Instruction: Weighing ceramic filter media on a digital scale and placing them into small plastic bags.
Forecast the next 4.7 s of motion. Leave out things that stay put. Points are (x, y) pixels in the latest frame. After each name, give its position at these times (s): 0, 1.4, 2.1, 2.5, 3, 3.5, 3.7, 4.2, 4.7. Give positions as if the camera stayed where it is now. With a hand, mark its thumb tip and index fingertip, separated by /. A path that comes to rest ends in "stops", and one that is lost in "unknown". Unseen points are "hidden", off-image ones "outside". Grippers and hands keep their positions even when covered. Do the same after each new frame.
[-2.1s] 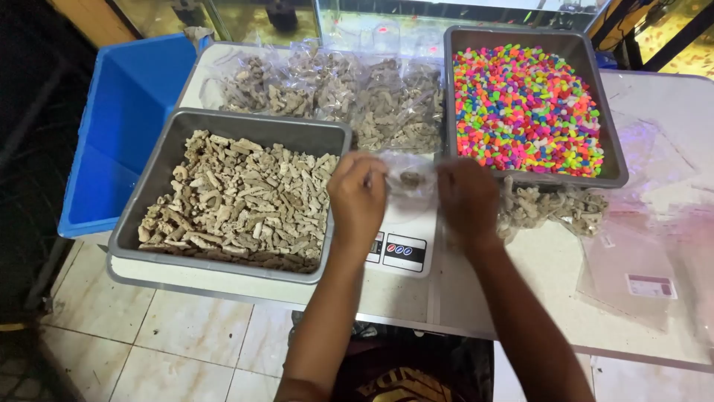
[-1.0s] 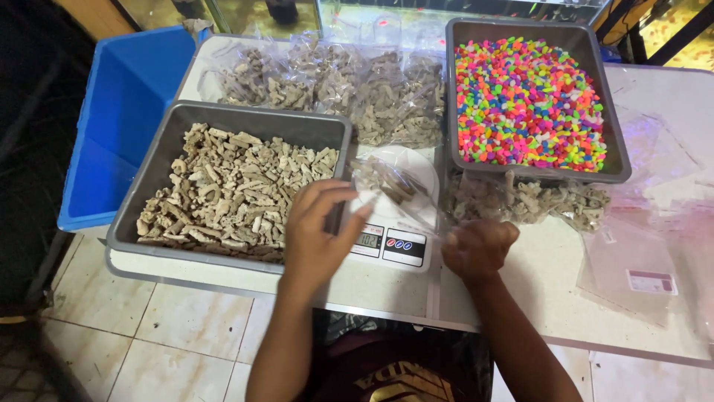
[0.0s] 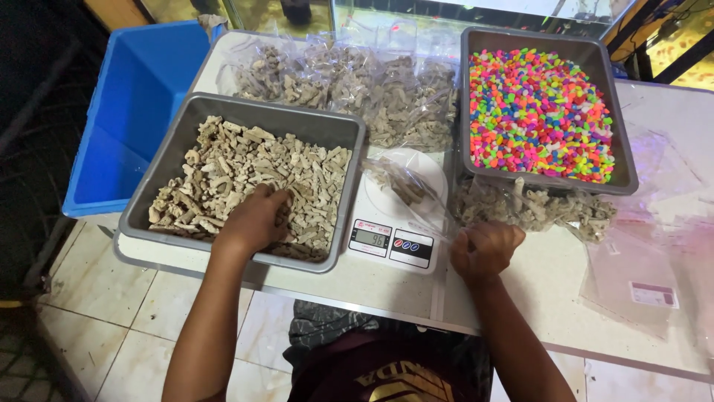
small handful of beige ceramic pieces: hidden (427, 239) (423, 236) (410, 235) (410, 244) (414, 244) (415, 247) (386, 249) (417, 243)
left hand: (285, 236)/(287, 204) (442, 242)/(439, 228) (433, 240)/(428, 224) (424, 237)/(416, 223) (425, 246)/(420, 233) (424, 253)/(410, 222) (423, 256)/(418, 235) (416, 246)/(408, 233) (417, 250)/(409, 237)
right hand: (463, 233)/(466, 234) (426, 254)/(446, 246) (429, 244)/(430, 236) (444, 231)/(446, 225) (439, 234)/(438, 225) (419, 252)/(419, 237) (421, 257)/(422, 242) (438, 219)/(435, 216) (413, 256)/(420, 242)

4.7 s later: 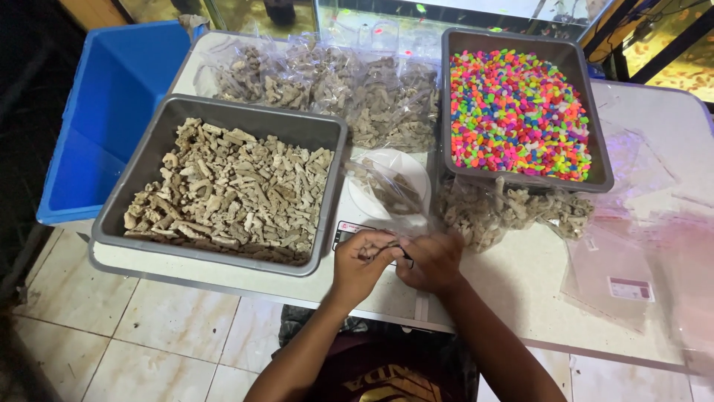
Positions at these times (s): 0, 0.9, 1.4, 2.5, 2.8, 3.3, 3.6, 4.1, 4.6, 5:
left hand: (400, 250)/(392, 236) (333, 245)/(337, 242) (307, 219)/(300, 203) (316, 219)/(306, 204) (317, 221)/(306, 206) (315, 221)/(305, 204) (316, 223)/(307, 205) (322, 222)/(313, 204) (329, 221)/(316, 202) (331, 220)/(315, 202)
right hand: (397, 255)/(403, 242) (423, 231)/(422, 219) (451, 220)/(448, 228) (392, 259)/(418, 231) (394, 255)/(417, 238) (451, 237)/(455, 238) (411, 252)/(427, 249) (403, 255)/(415, 234) (391, 259)/(404, 225) (387, 256)/(399, 215)

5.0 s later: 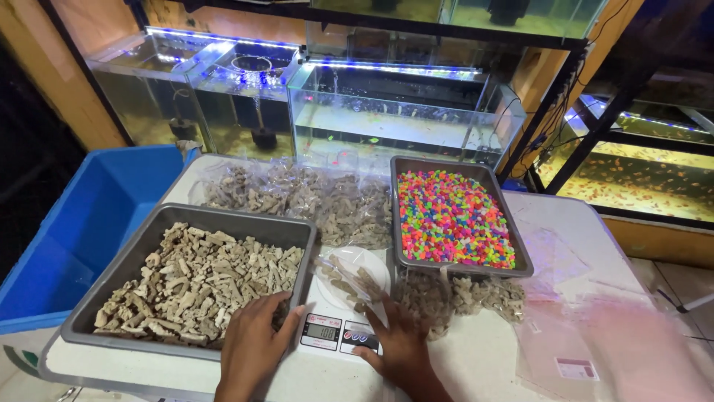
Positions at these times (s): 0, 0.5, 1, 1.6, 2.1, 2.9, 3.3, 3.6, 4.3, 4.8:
beige ceramic stick: hidden hidden hidden hidden hidden hidden hidden hidden (260, 275) (365, 344)
left hand: (302, 309)/(289, 295) (301, 310)/(289, 295) (301, 314)/(290, 297) (304, 313)/(290, 298) (302, 314)/(289, 297) (239, 330)/(243, 291) (235, 298)/(225, 264) (223, 295)/(227, 270) (245, 281)/(247, 277) (364, 349)/(367, 335)
right hand: (356, 352)/(366, 308) (353, 348)/(366, 303) (359, 348)/(373, 305) (358, 346)/(376, 310) (401, 341)/(398, 328) (402, 338)/(405, 334) (401, 334)/(404, 333) (399, 335)/(405, 334) (396, 351)/(402, 333) (381, 354)/(379, 350)

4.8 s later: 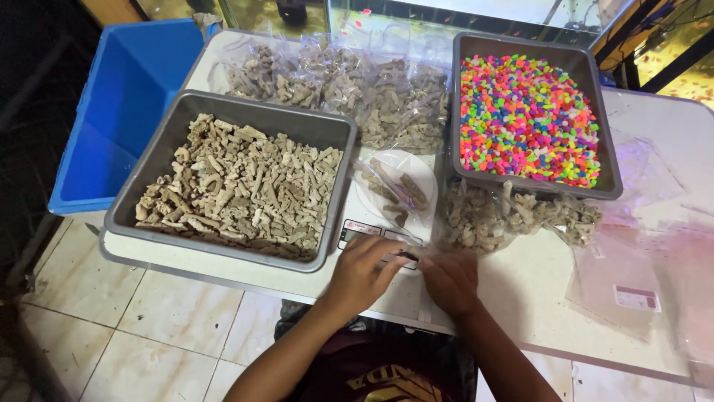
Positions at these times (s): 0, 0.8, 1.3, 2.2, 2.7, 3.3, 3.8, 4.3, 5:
beige ceramic stick: hidden hidden hidden hidden hidden hidden hidden (304, 194) (309, 208)
left hand: (406, 260)/(410, 246) (398, 250)/(396, 242) (386, 262)/(383, 257) (260, 227)/(256, 198) (273, 224)/(284, 180) (289, 217)/(292, 193) (291, 213)/(295, 201) (303, 211)/(303, 199) (307, 223)/(310, 210)
right hand: (422, 264)/(421, 260) (391, 214)/(403, 222) (447, 224)/(456, 221) (462, 223)/(461, 231) (459, 222)/(460, 230) (457, 221)/(456, 233) (458, 222)/(457, 232) (456, 225)/(456, 237) (454, 226)/(456, 239)

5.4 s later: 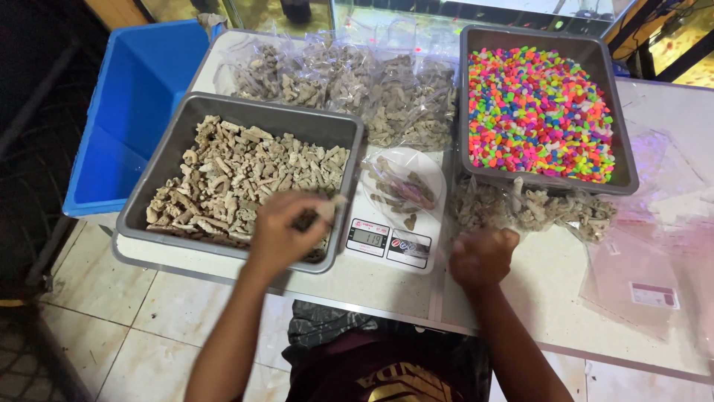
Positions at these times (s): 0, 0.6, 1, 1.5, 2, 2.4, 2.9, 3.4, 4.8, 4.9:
beige ceramic stick: (329, 207) (411, 266) (415, 261) (427, 228) (422, 220) (415, 224) hidden hidden hidden hidden
left hand: (323, 220)/(326, 208) (418, 275)/(425, 265) (422, 270)/(424, 260) (406, 249)/(403, 245) (402, 248)/(399, 247) (403, 248)/(398, 242) (395, 249)/(391, 247) (395, 252)/(392, 251) stops
right hand: (460, 238)/(468, 233) (422, 278)/(431, 268) (418, 272)/(427, 262) (429, 242)/(428, 232) (422, 232)/(424, 219) (425, 231)/(422, 223) (419, 220)/(414, 213) (405, 212)/(402, 206) (417, 210)/(423, 192) (431, 210)/(428, 207)

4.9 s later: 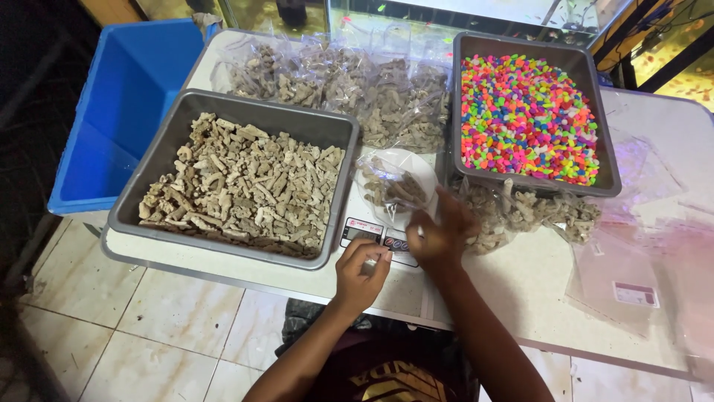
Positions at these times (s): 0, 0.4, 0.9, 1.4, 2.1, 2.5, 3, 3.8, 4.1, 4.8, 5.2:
left hand: (389, 253)/(388, 252) (389, 253)/(389, 251) (354, 234)/(349, 222) (292, 226)/(290, 197) (291, 232)/(296, 197) (286, 230)/(293, 207) (286, 222)/(291, 219) (292, 214)/(295, 209) (295, 207)/(304, 198) (303, 212)/(311, 204) (302, 214)/(312, 207)
right hand: (422, 211)/(420, 208) (443, 241)/(446, 234) (441, 232)/(437, 229) (438, 230)/(433, 226) (439, 231)/(433, 226) (438, 231)/(432, 226) (439, 230)/(433, 227) stops

